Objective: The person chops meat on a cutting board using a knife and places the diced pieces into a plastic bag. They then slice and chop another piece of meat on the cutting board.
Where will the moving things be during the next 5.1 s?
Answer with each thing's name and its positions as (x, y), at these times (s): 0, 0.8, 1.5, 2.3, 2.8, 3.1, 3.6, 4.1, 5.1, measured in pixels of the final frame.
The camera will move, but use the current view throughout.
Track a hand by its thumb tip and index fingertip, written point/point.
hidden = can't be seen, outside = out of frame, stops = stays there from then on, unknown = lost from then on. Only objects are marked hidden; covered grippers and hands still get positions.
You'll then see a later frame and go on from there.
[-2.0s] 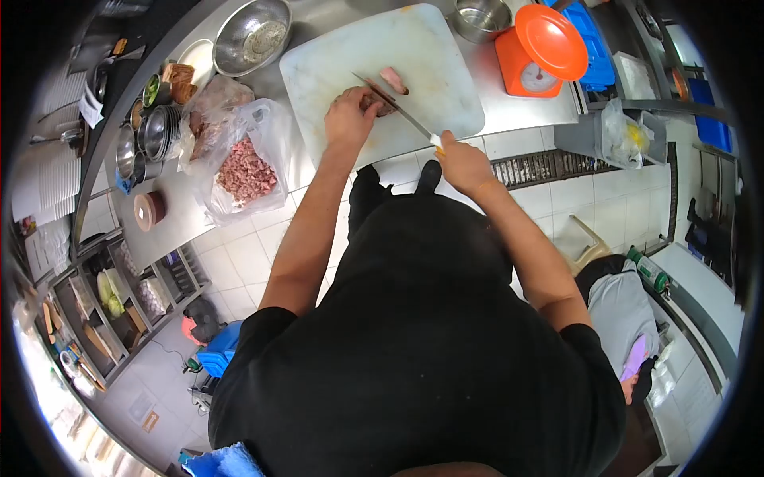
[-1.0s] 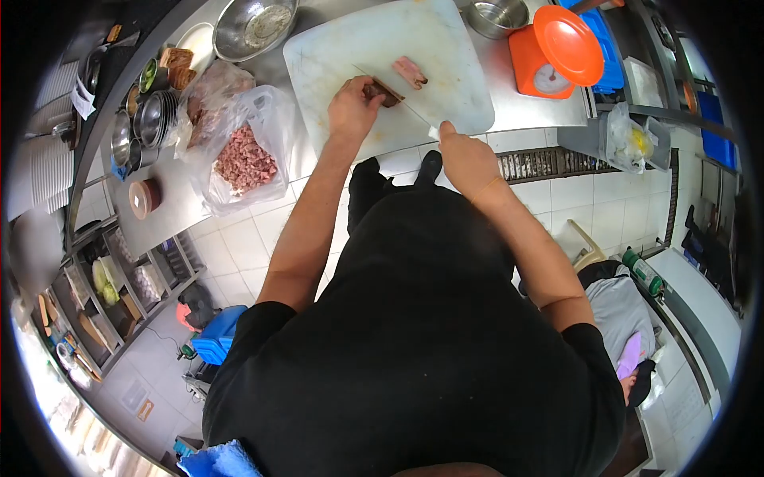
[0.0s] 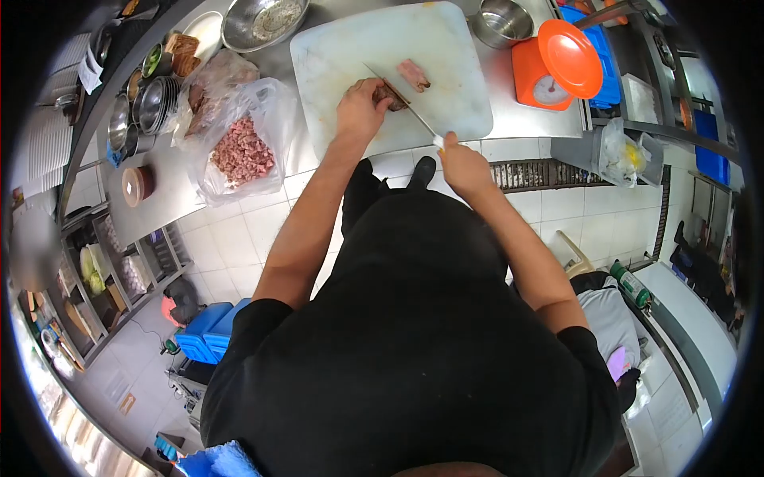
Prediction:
yellow-handled knife: (418, 117) (430, 130) (424, 129) (428, 133) (410, 118) (423, 132) (432, 116) (423, 133) (404, 110)
dark-edged chunk of meat: (390, 97) (387, 97) (388, 97) (386, 98) (386, 98) (385, 97) (385, 99) (383, 100) (377, 85)
right hand: (445, 153)/(453, 147) (459, 171)/(471, 166) (449, 168)/(459, 163) (454, 173)/(468, 165) (438, 156)/(448, 151) (449, 173)/(461, 165) (451, 153)/(464, 146) (448, 173)/(463, 164) (425, 145)/(438, 139)

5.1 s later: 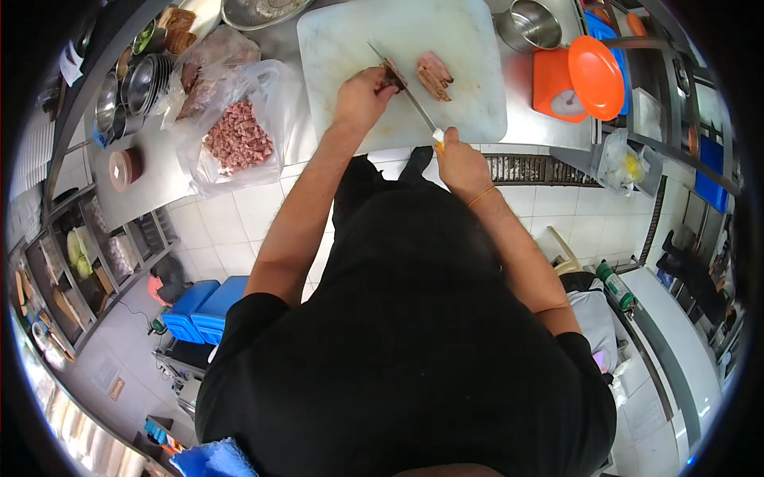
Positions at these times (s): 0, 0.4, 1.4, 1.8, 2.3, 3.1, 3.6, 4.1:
yellow-handled knife: (418, 107) (430, 127) (447, 123) (429, 130) (426, 132) (417, 119) (459, 127) (444, 136)
dark-edged chunk of meat: (392, 78) (399, 96) (396, 98) (395, 100) (392, 101) (396, 102) (402, 107) (395, 100)
left hand: (393, 90)/(383, 75) (395, 94)/(390, 83) (388, 105)/(388, 89) (388, 103)/(385, 97) (389, 103)/(384, 96) (388, 105)/(386, 96) (395, 107)/(406, 97) (399, 106)/(389, 95)
right hand: (437, 147)/(451, 141) (447, 169)/(462, 159) (465, 163)/(480, 153) (452, 172)/(467, 163) (451, 172)/(467, 165) (440, 155)/(456, 146) (477, 175)/(494, 171) (461, 177)/(477, 173)

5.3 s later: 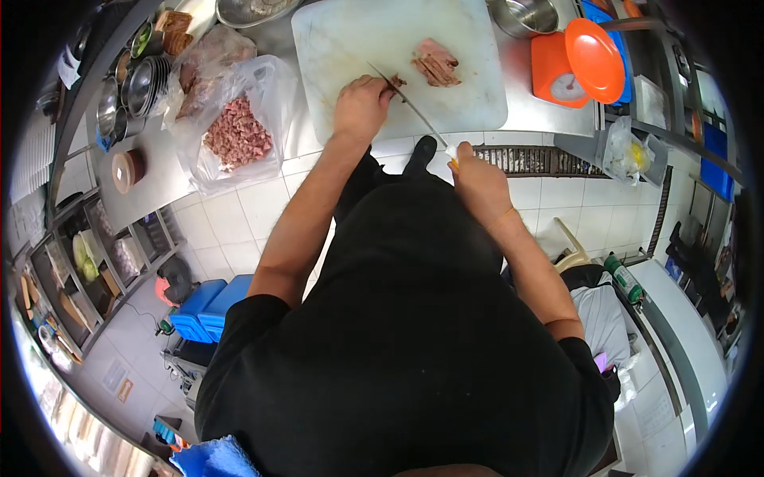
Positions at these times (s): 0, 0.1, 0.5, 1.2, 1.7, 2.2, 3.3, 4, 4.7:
yellow-handled knife: (424, 123) (420, 116) (411, 100) (413, 105) (408, 108) (377, 78) (365, 84) (359, 76) (413, 121)
dark-edged chunk of meat: (392, 86) (392, 84) (393, 84) (390, 84) (388, 86) (384, 89) (366, 89) (362, 90) hidden
left hand: (389, 93)/(384, 88) (390, 94)/(385, 89) (392, 98)/(387, 88) (387, 101)/(381, 88) (383, 99)/(377, 88) (381, 99)/(378, 91) (358, 88)/(357, 86) (357, 91)/(357, 89) (398, 71)/(388, 51)
right hand: (452, 165)/(466, 158) (444, 159)/(457, 152) (438, 140)/(451, 133) (439, 145)/(455, 135) (433, 150)/(449, 140) (405, 117)/(416, 111) (395, 124)/(405, 120) (379, 116)/(394, 107) (411, 148)/(424, 152)

